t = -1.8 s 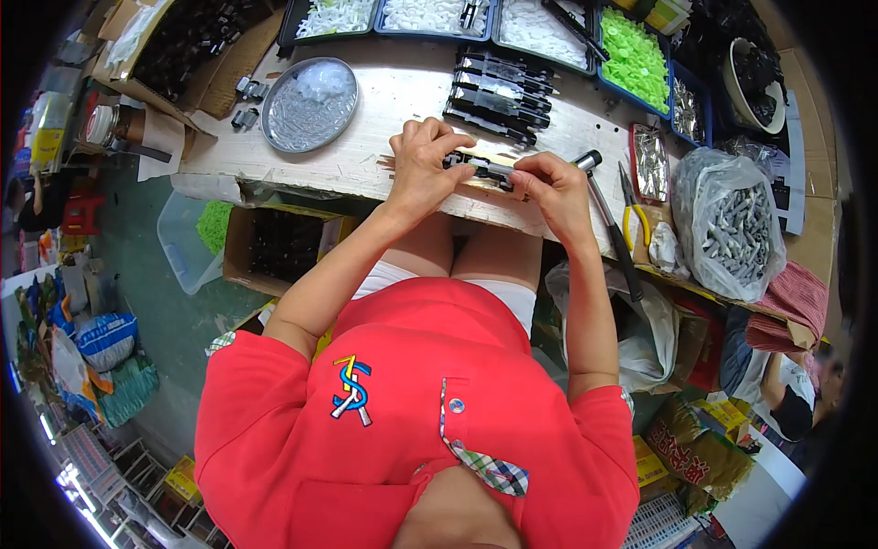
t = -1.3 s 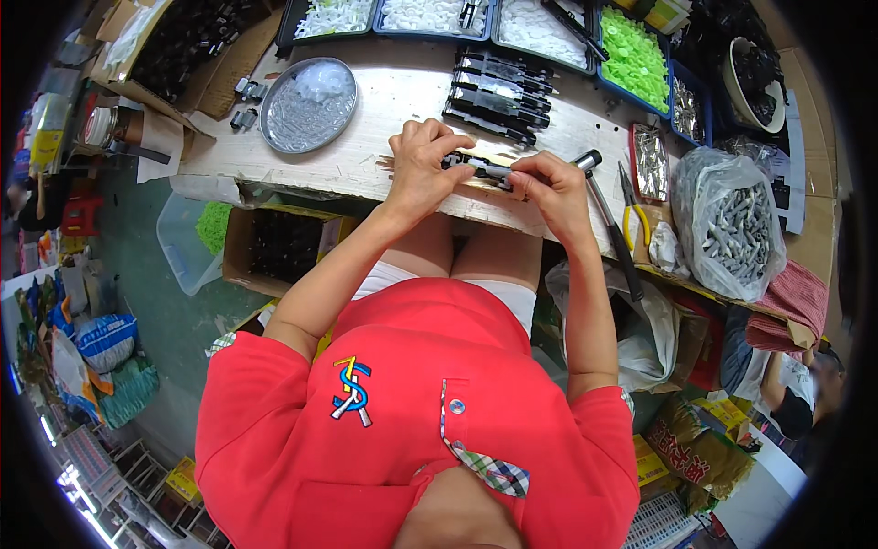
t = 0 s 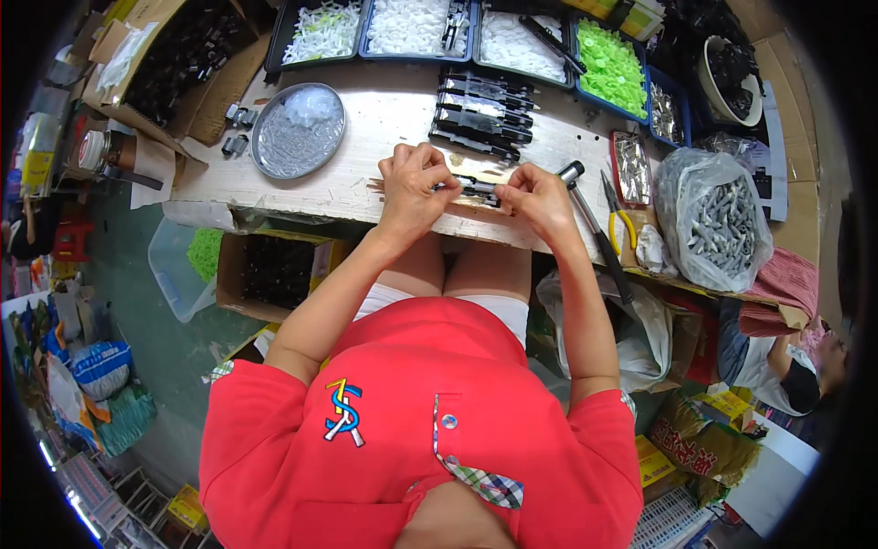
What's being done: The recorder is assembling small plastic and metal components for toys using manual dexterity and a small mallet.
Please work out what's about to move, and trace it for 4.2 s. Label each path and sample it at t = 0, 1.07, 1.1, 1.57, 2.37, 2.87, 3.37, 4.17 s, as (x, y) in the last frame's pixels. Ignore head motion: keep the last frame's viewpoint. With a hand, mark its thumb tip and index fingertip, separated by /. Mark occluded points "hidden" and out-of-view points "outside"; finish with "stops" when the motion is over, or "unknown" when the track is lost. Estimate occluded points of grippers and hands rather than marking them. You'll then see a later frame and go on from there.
black plastic toy cover: hidden hidden hidden hidden hidden outside (555, 22) (515, 173)
left hand: (454, 191)/(452, 188) (455, 190)/(452, 188) (459, 190)/(456, 187) (457, 186)/(456, 184) (457, 186)/(457, 177) (457, 202)/(463, 190) (429, 176)/(431, 162) (453, 191)/(457, 179)
right hand: (499, 189)/(508, 194) (677, 534)/outside outside outside (523, 250)/(510, 239) outside (568, 3)/outside (497, 182)/(516, 165)

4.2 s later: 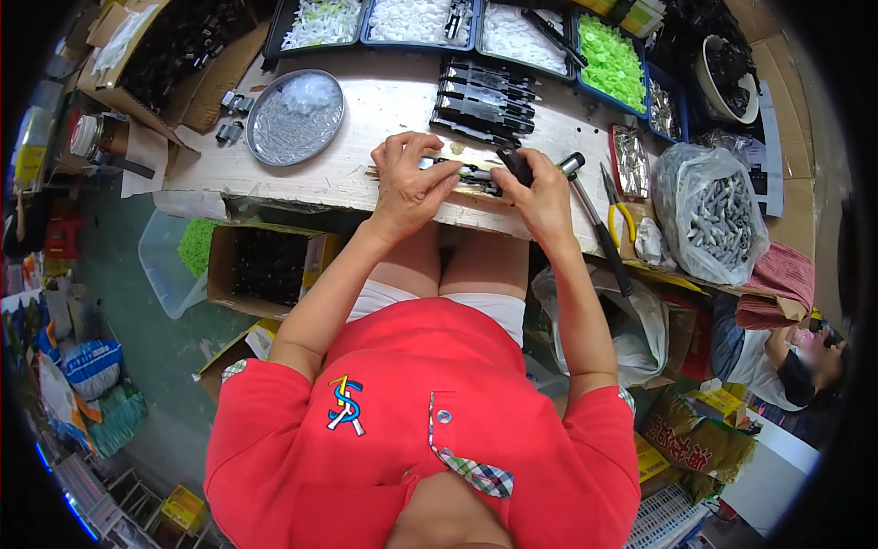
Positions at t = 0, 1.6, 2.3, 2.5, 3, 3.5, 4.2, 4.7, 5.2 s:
black plastic toy cover: (516, 165) (492, 158) (487, 133) (496, 151) (502, 162) (500, 168) (508, 153) (481, 166) (480, 165)
left hand: (453, 182)/(458, 169) (438, 182)/(445, 152) (413, 179)/(419, 150) (429, 185)/(439, 163) (454, 180)/(458, 167) stops
right hand: (499, 173)/(517, 157) (495, 170)/(499, 144) (484, 149)/(488, 126) (498, 165)/(503, 141) (498, 175)/(505, 149) (492, 180)/(499, 155) (498, 165)/(505, 145) (475, 172)/(482, 165) unknown

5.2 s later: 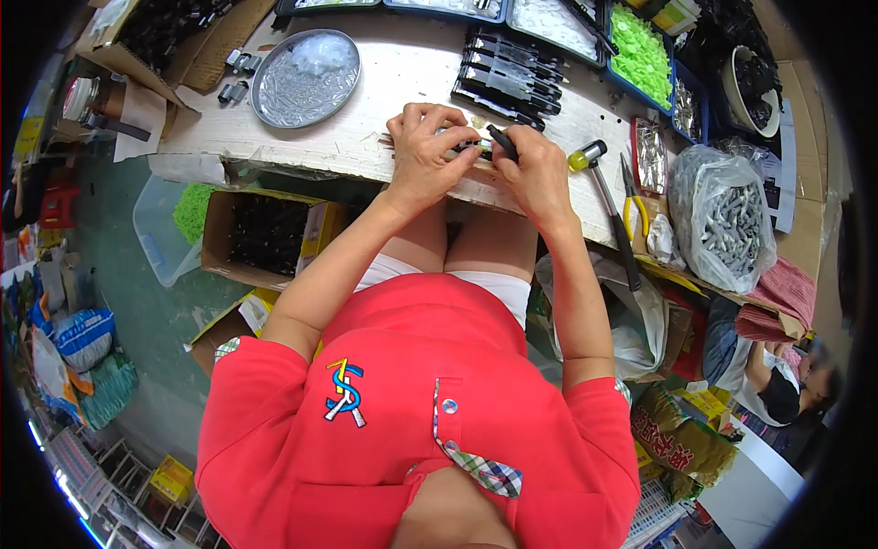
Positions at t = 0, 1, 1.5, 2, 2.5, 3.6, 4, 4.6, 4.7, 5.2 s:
black plastic toy cover: (501, 141) (500, 138) (500, 147) (503, 147) (503, 142) (500, 149) (501, 148) (517, 141) (511, 139) (551, 143)

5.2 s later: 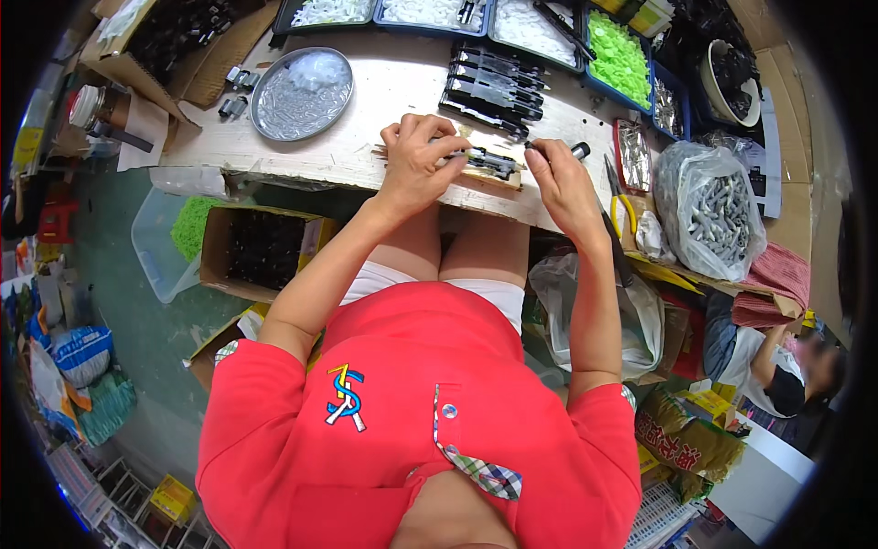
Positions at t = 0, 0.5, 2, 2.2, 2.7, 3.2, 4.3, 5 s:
black toy chassis with metal inner parts: (480, 161) (430, 144) (480, 164) (479, 163) (473, 161) (474, 159) (486, 165) (518, 59)
black plastic toy cover: (535, 148) (474, 152) (478, 154) (479, 155) (471, 153) (474, 152) (486, 159) (518, 55)
small yellow-tipped mallet: (610, 226) (610, 226) (560, 200) (564, 199) (551, 196) (554, 150) (583, 153) (585, 129)
left hand: (462, 161)/(467, 149) (400, 147)/(410, 127) (426, 148)/(469, 156) (425, 148)/(470, 156) (425, 153)/(464, 127) (426, 152)/(458, 101) (447, 166)/(468, 151) (484, 62)/(505, 61)
right hand: (530, 155)/(533, 147) (436, 157)/(437, 136) (533, 181)/(537, 178) (534, 179)/(542, 184) (518, 185)/(528, 182) (523, 132)/(519, 130) (541, 138)/(538, 124) (563, 129)/(560, 118)

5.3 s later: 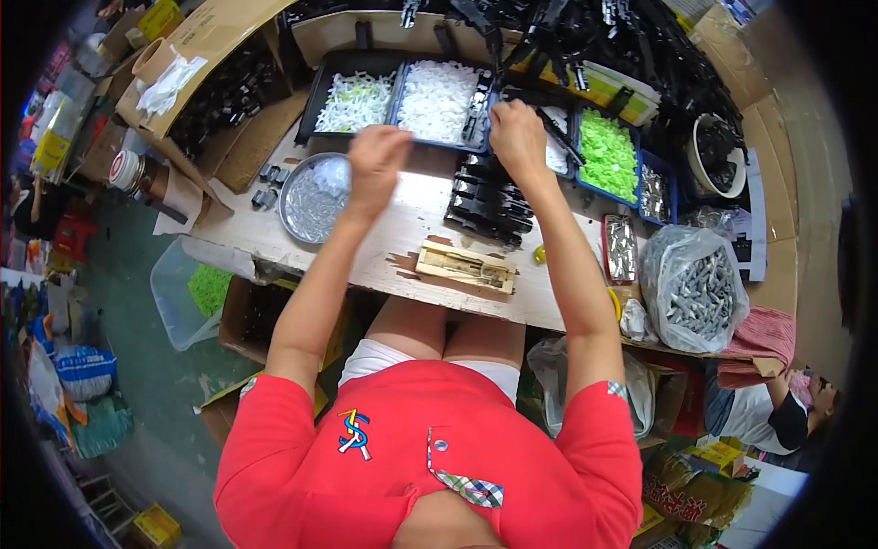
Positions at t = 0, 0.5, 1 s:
black toy chassis with silver insert: (477, 106) (472, 86) (479, 266)
left hand: (407, 147)/(409, 137) (266, 204)/(264, 196) (270, 206)/(260, 202)
right hand: (493, 116)/(495, 116) (465, 76)/(471, 67) (466, 281)/(461, 256)

